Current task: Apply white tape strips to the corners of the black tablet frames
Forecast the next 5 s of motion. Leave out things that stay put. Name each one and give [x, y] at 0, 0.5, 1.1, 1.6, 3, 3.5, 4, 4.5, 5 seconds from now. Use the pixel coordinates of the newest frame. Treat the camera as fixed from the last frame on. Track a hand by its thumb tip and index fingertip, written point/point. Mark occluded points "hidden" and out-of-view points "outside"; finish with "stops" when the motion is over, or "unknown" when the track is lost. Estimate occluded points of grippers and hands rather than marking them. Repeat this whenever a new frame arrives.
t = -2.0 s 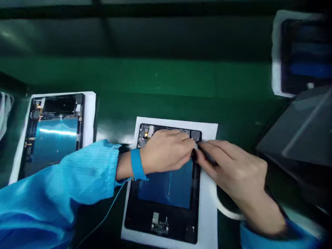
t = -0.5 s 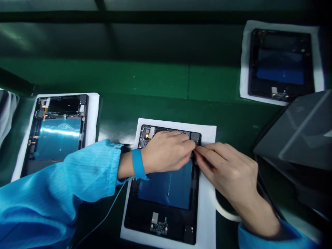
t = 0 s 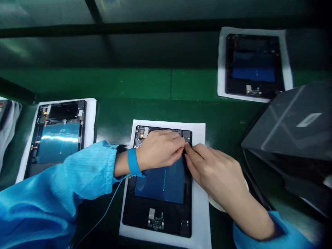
black tablet frame on white sheet: [159, 181] [159, 181] [159, 181] [159, 181] [159, 181] [159, 181] [159, 181] [159, 181] [168, 187]
right hand: [189, 153]/[186, 145] [191, 155]/[188, 147] [188, 163]/[187, 152] [187, 162]/[186, 147] [186, 164]/[184, 149] [185, 169]/[182, 152] [185, 166]/[182, 151] [185, 164]/[182, 150] [186, 169]/[185, 152]

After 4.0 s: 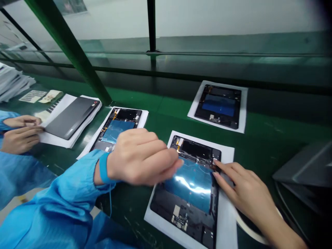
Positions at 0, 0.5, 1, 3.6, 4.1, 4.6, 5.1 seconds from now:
black tablet frame on white sheet: [189, 187] [189, 187] [197, 190] [128, 124] stops
black tablet frame on white sheet: [219, 105] [219, 105] [219, 105] hidden [183, 180] [190, 183] [190, 183]
white tape strip: hidden hidden hidden hidden hidden outside [244, 193]

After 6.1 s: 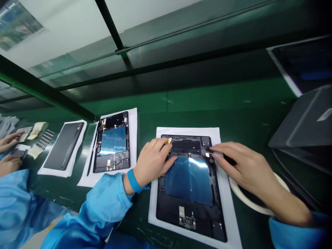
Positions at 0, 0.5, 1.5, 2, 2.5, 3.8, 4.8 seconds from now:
white tape strip: [210, 152] [209, 154] [207, 155] [207, 153] [208, 153] [209, 155] [171, 160]
left hand: [176, 157]/[172, 147] [175, 156]/[172, 144] [172, 149]/[169, 139] [173, 148]/[169, 140] [171, 146]/[167, 138] [172, 145]/[170, 136] [170, 146]/[169, 144]
right hand: [215, 156]/[211, 151] [215, 158]/[210, 153] [213, 159]/[210, 154] [210, 158]/[209, 153] [211, 157]/[208, 152] [215, 160]/[212, 155] [168, 159]/[170, 158]

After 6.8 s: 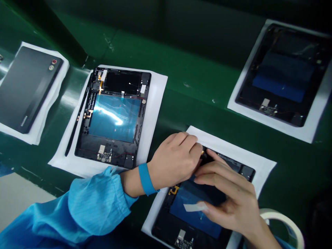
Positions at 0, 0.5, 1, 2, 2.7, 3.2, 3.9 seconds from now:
white tape strip: [193, 207] [192, 207] [192, 208] hidden [212, 155] [204, 154] [200, 148]
left hand: [202, 157]/[195, 151] [203, 157]/[195, 151] [201, 156]/[197, 150] [198, 155]/[199, 149] [197, 164]/[197, 151] stops
right hand: [195, 200]/[196, 184] [193, 198]/[195, 184] [195, 198]/[198, 186] [250, 187]/[233, 188] [219, 164]/[216, 158] [207, 160]/[208, 154] [203, 159]/[204, 153]

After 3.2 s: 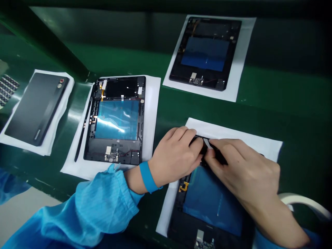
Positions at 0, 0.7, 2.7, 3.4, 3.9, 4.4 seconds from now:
white tape strip: [207, 143] [203, 138] [194, 133] stops
white tape strip: hidden hidden outside outside outside [322, 188]
left hand: [203, 153]/[199, 143] [200, 152]/[198, 143] [198, 147]/[203, 136] [205, 145]/[207, 133] [204, 145]/[209, 133] [248, 178]/[242, 167]
right hand: [211, 149]/[212, 143] [207, 149]/[207, 143] [308, 226]/[315, 222] unknown

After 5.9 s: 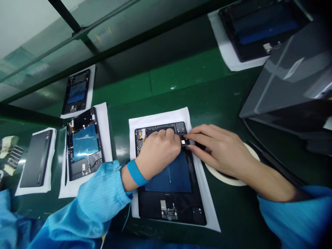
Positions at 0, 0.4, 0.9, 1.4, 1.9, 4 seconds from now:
black tablet frame on white sheet: [77, 92] [77, 92] [77, 92] [77, 92] [77, 92] [34, 95]
white tape strip: [185, 137] [207, 125] [207, 125] [196, 131] [195, 135] hidden
left hand: [170, 140]/[169, 146] [199, 150]/[194, 157] [188, 137]/[190, 141] [179, 138]/[177, 142] [199, 148]/[188, 146] [69, 100]/[63, 95]
right hand: [190, 145]/[185, 138] [215, 124]/[201, 126] [213, 124]/[200, 129] [201, 134]/[192, 137] [202, 135]/[195, 144] unknown

